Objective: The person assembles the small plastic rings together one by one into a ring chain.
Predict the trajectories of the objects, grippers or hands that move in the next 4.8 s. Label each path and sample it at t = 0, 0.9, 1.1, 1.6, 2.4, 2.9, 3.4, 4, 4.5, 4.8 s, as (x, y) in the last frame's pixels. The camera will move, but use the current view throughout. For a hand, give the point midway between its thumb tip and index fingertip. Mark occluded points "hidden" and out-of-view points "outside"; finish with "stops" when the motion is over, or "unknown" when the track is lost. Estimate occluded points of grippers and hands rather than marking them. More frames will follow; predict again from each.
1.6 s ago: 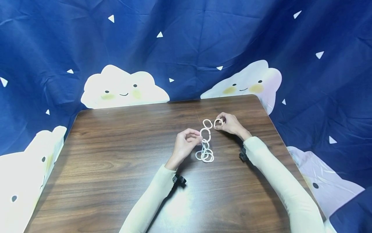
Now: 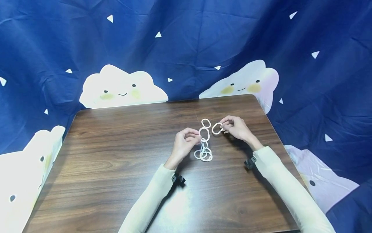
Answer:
small white plastic ring: (217, 129) (215, 130) (215, 129) (213, 130) (209, 132) (208, 132) (207, 132) (208, 133) (204, 132) (205, 130)
right hand: (225, 125) (224, 126) (225, 126) (223, 127) (218, 129) (216, 129) (215, 130) (214, 130) (213, 128) (214, 124)

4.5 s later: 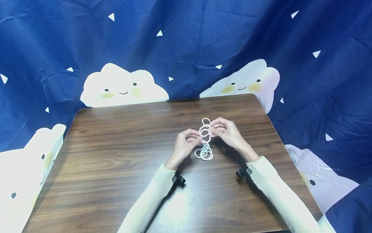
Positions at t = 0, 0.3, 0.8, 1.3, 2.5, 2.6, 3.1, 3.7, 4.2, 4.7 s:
left hand: (206, 137) (206, 137) (205, 135) (204, 129) (203, 132) stops
right hand: (214, 127) (215, 123) (214, 123) (212, 125) (214, 123) (214, 123) (215, 122) (212, 121) (209, 122) (208, 122)

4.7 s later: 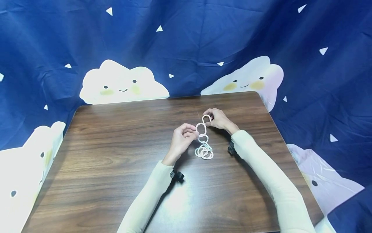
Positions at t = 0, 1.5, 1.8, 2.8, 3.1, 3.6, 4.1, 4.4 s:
right hand: (209, 120) (215, 115) (216, 114) (218, 116) (217, 118) (216, 121) stops

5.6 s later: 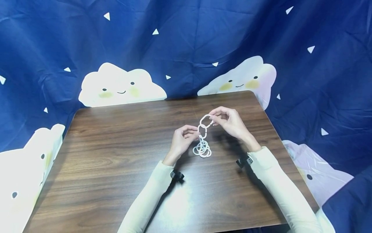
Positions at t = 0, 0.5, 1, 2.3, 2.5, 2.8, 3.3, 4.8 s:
chain of small plastic rings: (202, 146) (204, 145) (204, 144) (213, 139) (213, 137) (212, 133) (213, 136) (205, 129)
small white plastic ring: (202, 131) (206, 130) (208, 127) (224, 114) (228, 112) (229, 107) (235, 110) (240, 108)
small white plastic ring: (206, 121) (208, 120) (211, 118) (228, 103) (232, 101) (235, 98) (242, 101) (251, 100)
left hand: (203, 132) (200, 137) (200, 141) (200, 145) (199, 145) (197, 146) (196, 147) (182, 144)
right hand: (214, 116) (216, 114) (218, 111) (236, 97) (239, 95) (242, 93) (246, 94) (257, 93)

